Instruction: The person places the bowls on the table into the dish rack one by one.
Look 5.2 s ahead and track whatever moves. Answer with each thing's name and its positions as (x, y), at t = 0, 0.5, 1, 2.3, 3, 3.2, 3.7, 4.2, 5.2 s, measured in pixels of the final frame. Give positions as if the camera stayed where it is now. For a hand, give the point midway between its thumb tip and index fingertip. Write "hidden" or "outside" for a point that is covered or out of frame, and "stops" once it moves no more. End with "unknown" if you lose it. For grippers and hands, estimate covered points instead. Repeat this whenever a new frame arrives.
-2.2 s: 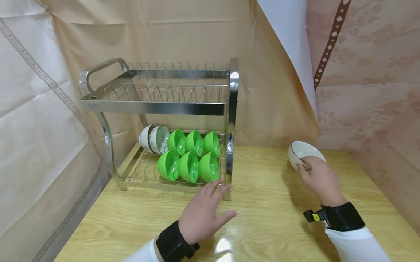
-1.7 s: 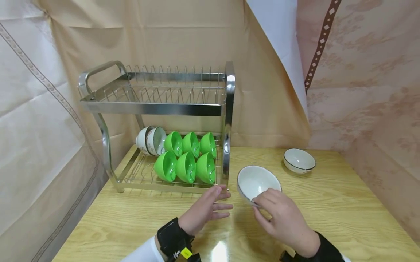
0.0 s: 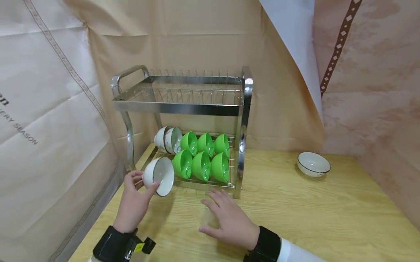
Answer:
white ceramic bowl with dark rim: (159, 176) (156, 159) (162, 157) (166, 158) (166, 162) stops
white ceramic bowl with dark rim: (313, 164) (313, 164) (313, 164) (313, 164) (313, 164) (313, 164) (313, 164) (315, 161) (305, 171)
left hand: (153, 176) (156, 166) (163, 164) (170, 158) (241, 195) (247, 196) (244, 194) (241, 190) (238, 185)
right hand: (203, 213) (196, 210) (197, 212) (206, 208) (262, 199) (267, 198) (287, 177) (308, 170) (307, 173)

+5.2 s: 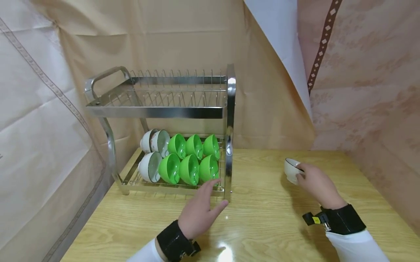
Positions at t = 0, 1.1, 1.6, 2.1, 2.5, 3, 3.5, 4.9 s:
white ceramic bowl with dark rim: (294, 170) (237, 208) (227, 204) (172, 197) (125, 182) (130, 168) (134, 162) (140, 160)
left hand: (226, 189) (226, 192) (214, 189) (164, 189) (130, 179) (135, 167) (138, 161) (140, 156)
right hand: (296, 172) (245, 228) (236, 222) (224, 219) (210, 220) (204, 221) (204, 223) (205, 224)

